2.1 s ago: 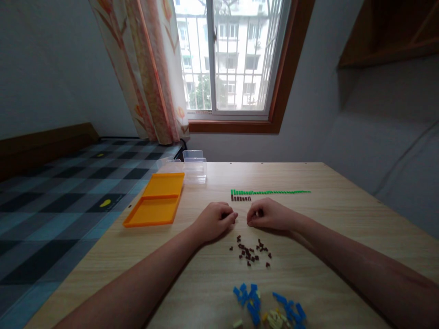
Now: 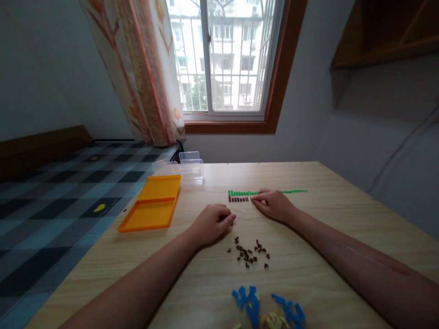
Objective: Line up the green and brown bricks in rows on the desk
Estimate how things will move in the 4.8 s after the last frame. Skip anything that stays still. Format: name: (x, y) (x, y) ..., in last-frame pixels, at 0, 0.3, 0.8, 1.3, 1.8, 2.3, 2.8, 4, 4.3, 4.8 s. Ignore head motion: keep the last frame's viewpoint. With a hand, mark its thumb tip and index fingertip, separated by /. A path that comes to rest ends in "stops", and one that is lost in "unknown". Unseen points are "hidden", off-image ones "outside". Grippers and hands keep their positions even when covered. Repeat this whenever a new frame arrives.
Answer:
left hand: (234, 217)/(229, 229) (234, 217)/(230, 229) (234, 218)/(229, 229) (234, 217)/(229, 229) (235, 217)/(230, 229) (235, 218)/(229, 229) (235, 219)/(230, 230) (236, 237)/(237, 236) (235, 233)/(237, 234) (233, 231)/(238, 234)
right hand: (254, 201)/(252, 204) (253, 201)/(251, 205) (253, 201)/(251, 204) (252, 200)/(249, 200) (252, 201)/(250, 201) (251, 200)/(249, 201) (252, 200)/(249, 201) (255, 222)/(258, 225) (260, 234)/(258, 235) (260, 239)/(261, 241)

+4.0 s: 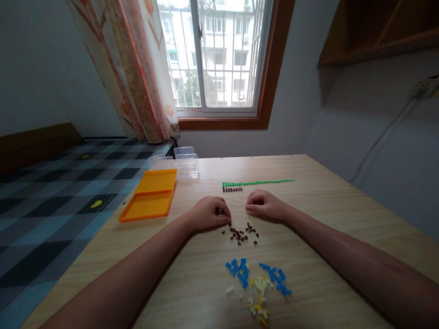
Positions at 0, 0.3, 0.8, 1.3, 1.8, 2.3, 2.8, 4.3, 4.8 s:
left hand: (229, 222)/(230, 222) (228, 219)/(230, 220) (226, 217)/(231, 220) (225, 219)/(229, 221) (225, 218)/(229, 221) (223, 237)/(222, 224) (228, 223)/(217, 216) (233, 206)/(222, 214) (232, 206)/(221, 213)
right hand: (246, 208)/(249, 212) (250, 218)/(248, 219) (250, 222)/(251, 224) (251, 219)/(250, 222) (245, 239)/(237, 234) (240, 242)/(227, 233) (252, 221)/(246, 238) (254, 216)/(252, 216) (249, 210)/(245, 211)

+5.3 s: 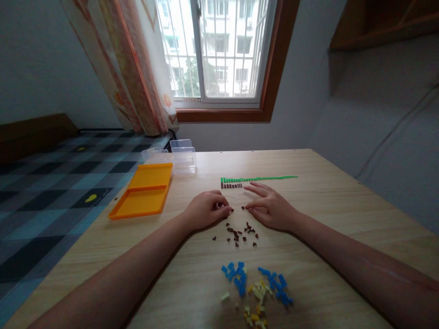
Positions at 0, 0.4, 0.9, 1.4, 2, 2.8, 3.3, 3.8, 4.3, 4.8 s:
left hand: (230, 210)/(227, 212) (230, 211)/(233, 211) (228, 212)/(227, 213) (230, 222)/(220, 216) (227, 212)/(217, 212) (229, 216)/(214, 213) (234, 221)/(218, 219) (237, 226)/(221, 219) (234, 218)/(218, 217) (229, 218)/(217, 215)

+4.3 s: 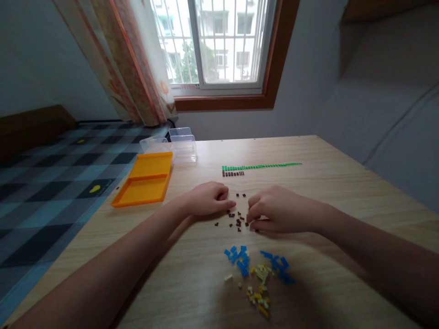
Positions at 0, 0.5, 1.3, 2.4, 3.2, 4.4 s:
square brown brick: (244, 195) (244, 195) (244, 195) (244, 195) (244, 195) (248, 174)
square brown brick: (247, 225) (244, 230) (256, 193) (246, 175) stops
left hand: (235, 205)/(220, 204) (230, 205)/(218, 202) (228, 198)/(225, 199) (227, 196)/(227, 197) stops
right hand: (256, 226)/(254, 231) (249, 227)/(247, 231) (260, 192)/(257, 196) (246, 173)/(246, 174) (248, 174)/(245, 175) (250, 174)/(248, 175)

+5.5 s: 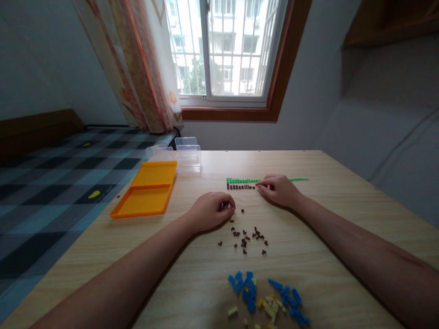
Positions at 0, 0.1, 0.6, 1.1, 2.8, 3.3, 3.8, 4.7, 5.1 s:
square brown brick: (242, 211) (242, 211) (242, 211) (242, 211) (256, 187) stops
right hand: (260, 187)/(257, 189) (258, 188)/(255, 189) (258, 189)/(254, 189) (252, 197)/(247, 198) (258, 187)/(255, 187) (257, 187)/(254, 186) (258, 186)/(255, 186) (253, 219)/(249, 218) (258, 227)/(254, 224)

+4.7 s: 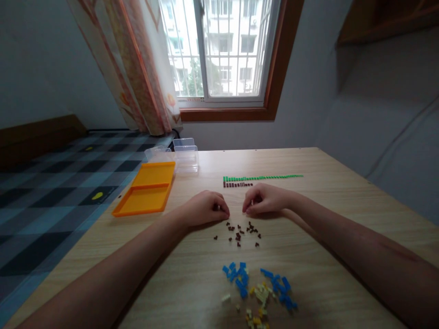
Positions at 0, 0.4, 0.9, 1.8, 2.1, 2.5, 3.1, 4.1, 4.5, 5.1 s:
small narrow brown brick: (228, 218) (227, 216) (229, 207) hidden hidden hidden (229, 206) stops
small narrow brown brick: hidden hidden hidden hidden hidden (257, 219) (236, 207) stops
left hand: (226, 217)/(229, 219) (224, 215)/(228, 217) (227, 207)/(229, 210) (226, 207)/(229, 207) (226, 207)/(230, 207) (226, 208)/(229, 210) (226, 206)/(230, 207) (226, 220)/(217, 213) (226, 217)/(215, 213) (225, 216)/(213, 212)
right hand: (248, 214)/(244, 214) (252, 222)/(249, 220) (251, 225)/(247, 221) (257, 241)/(248, 220) (266, 249)/(252, 224) (259, 222)/(262, 213) (240, 208)/(241, 208) (242, 238)/(241, 223) (254, 240)/(245, 225) (267, 218)/(264, 212)

